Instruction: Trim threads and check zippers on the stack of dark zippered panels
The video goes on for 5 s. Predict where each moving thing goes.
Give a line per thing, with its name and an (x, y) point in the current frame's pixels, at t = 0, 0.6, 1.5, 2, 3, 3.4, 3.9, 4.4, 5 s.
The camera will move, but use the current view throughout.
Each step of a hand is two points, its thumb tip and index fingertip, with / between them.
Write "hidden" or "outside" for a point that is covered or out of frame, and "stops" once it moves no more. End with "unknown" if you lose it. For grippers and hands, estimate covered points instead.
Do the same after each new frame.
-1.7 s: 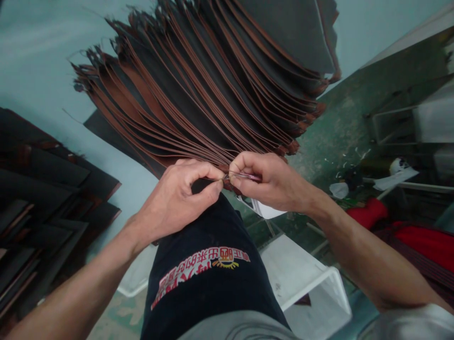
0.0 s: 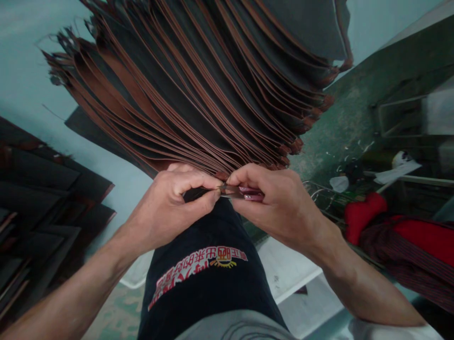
purple-handled thread snips: (243, 193) (238, 189) (219, 211) (216, 208) (218, 201) (218, 199) (225, 184) (244, 180) (260, 146)
left hand: (217, 191)/(226, 198) (209, 192)/(211, 195) (203, 215)/(207, 215) (202, 215)/(202, 213) (204, 207)/(198, 207) (201, 208)/(201, 211) (195, 201)/(198, 192) (206, 188)/(204, 178) (230, 177)/(230, 192)
right hand: (231, 194)/(228, 191) (223, 190)/(226, 196) (213, 208)/(208, 209) (209, 207)/(204, 209) (204, 204)/(206, 206) (204, 203)/(207, 206) (212, 188)/(216, 196) (234, 180)/(231, 186) (236, 161)/(248, 172)

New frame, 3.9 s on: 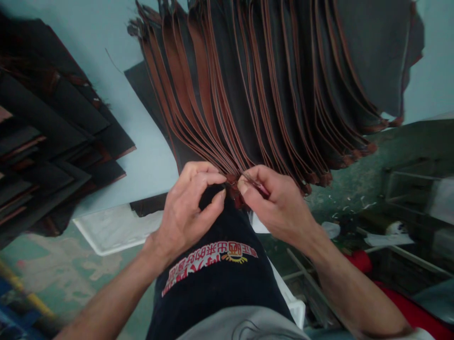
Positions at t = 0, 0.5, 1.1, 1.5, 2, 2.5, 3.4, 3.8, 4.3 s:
purple-handled thread snips: (255, 186) (283, 189) (321, 162) (398, 177) (314, 201) (312, 198) (303, 210) (288, 211) (321, 215)
left hand: (219, 191)/(227, 184) (239, 182)/(242, 172) (280, 180)/(270, 195) (320, 164)/(277, 177) (313, 173)/(290, 193) (303, 179)/(285, 195) (311, 167)/(290, 183) (340, 167)/(285, 175) (309, 176)/(283, 175)
right hand: (241, 185)/(242, 194) (271, 185)/(267, 190) (291, 167)/(296, 182) (352, 155)/(343, 166) (318, 171)/(313, 164) (312, 174)/(306, 179) (318, 191)/(292, 182) (299, 186)/(282, 180) (305, 182)/(303, 185)

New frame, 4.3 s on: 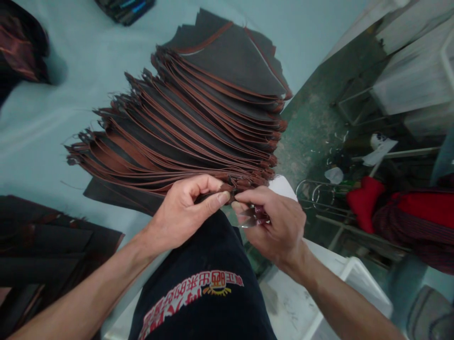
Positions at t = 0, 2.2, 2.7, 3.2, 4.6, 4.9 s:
purple-handled thread snips: (254, 216) hidden hidden hidden (209, 211) (206, 211)
fanned stack of dark zippered panels: (192, 118) hidden hidden hidden (195, 127) (195, 127)
dark zippered panel with brown backing: hidden hidden hidden (157, 226) (153, 212) (155, 208)
left hand: (233, 195)/(225, 200) (145, 226)/(155, 221) (175, 241)/(178, 237) (189, 238)/(186, 256) (172, 222)/(173, 221) (175, 222)/(181, 220)

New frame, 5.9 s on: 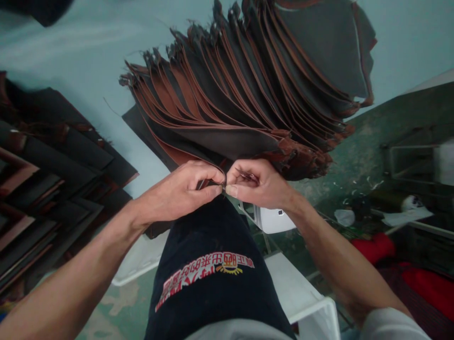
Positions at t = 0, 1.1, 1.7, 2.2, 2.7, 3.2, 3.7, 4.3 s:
purple-handled thread snips: (245, 178) (239, 179) (236, 177) (233, 177) (232, 179) (234, 182) (236, 171) (236, 169)
left hand: (223, 188)/(221, 194) (216, 192)/(214, 200) (225, 192)/(216, 202) (217, 191)/(218, 199) (224, 192)/(213, 200) (222, 199)/(216, 201) (224, 191)/(216, 191) (237, 168)/(206, 187)
right hand: (225, 193)/(234, 190) (230, 190)/(240, 191) (229, 193)/(238, 194) (229, 192)/(234, 192) (222, 192)/(231, 194) (226, 192)/(230, 192) (222, 183)/(229, 184) (216, 190)/(225, 174)

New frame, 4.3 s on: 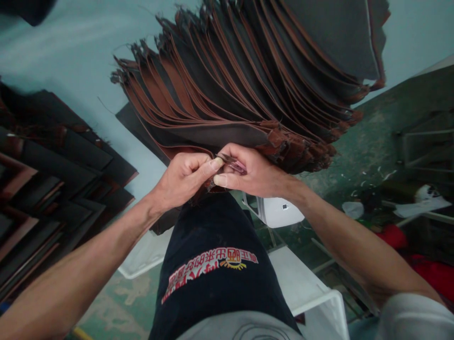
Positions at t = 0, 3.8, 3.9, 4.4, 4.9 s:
purple-handled thread snips: (233, 164) (206, 175) (212, 172) (225, 166) (219, 171)
dark zippered panel with brown backing: (186, 144) (178, 169) (180, 159) (190, 138) (190, 138)
dark zippered panel with brown backing: hidden (169, 176) (167, 171) (173, 150) (169, 155)
left hand: (232, 164)/(203, 184) (200, 199)/(194, 209) (199, 190)/(186, 203) (201, 152)/(196, 172) (184, 161)/(187, 170)
right hand: (212, 187)/(221, 170) (195, 183)/(206, 190) (197, 182)/(213, 189) (205, 174)/(207, 164) (208, 174)/(205, 170)

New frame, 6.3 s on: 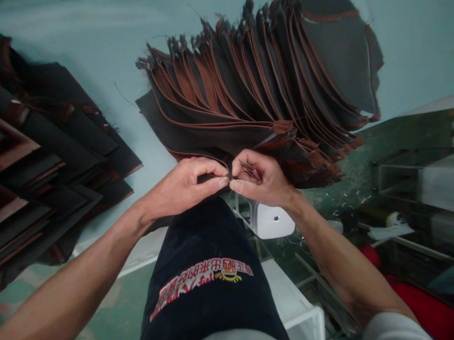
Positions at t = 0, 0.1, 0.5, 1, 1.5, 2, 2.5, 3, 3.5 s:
purple-handled thread snips: (249, 171) (248, 171) (246, 173) (240, 172) (243, 182) (242, 175) (239, 181) (251, 161) (248, 158)
dark zippered panel with brown backing: (197, 156) (198, 155) (197, 155) (197, 159) (198, 164) (200, 162) (199, 161) (203, 149) (203, 144)
left hand: (231, 181)/(230, 189) (232, 182)/(229, 190) (229, 184)/(230, 190) (229, 187)/(229, 195) (234, 194)/(226, 199) (226, 197)/(228, 192) (242, 195)/(225, 201) (246, 169)/(223, 180) (240, 149)/(224, 175)
right hand: (226, 186)/(236, 177) (227, 187)/(238, 178) (230, 183)/(236, 182) (238, 186)/(239, 192) (230, 191)/(239, 195) (231, 184)/(238, 187) (233, 188)/(240, 191) (224, 178)/(239, 167) (230, 161)/(237, 160)

